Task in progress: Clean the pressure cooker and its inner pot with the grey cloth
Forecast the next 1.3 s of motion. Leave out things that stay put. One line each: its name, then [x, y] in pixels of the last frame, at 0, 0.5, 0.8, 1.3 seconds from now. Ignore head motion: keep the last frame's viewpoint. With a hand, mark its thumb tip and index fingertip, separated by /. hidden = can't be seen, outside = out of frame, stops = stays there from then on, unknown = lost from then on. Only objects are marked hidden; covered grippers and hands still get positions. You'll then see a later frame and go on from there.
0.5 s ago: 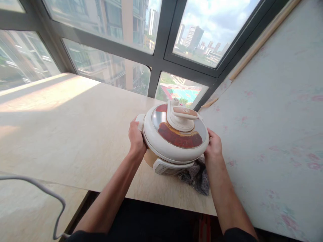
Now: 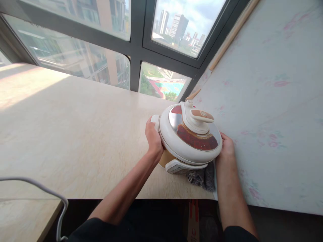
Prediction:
white and gold pressure cooker: [188, 139] [193, 140] [193, 140] [196, 139]
left hand: [153, 123]/[156, 117] [159, 124]/[160, 118] [161, 126]/[161, 119] [164, 121]/[167, 119]
right hand: [214, 131]/[212, 129] [219, 134]/[214, 131] [223, 136]/[214, 132] [228, 138]/[219, 134]

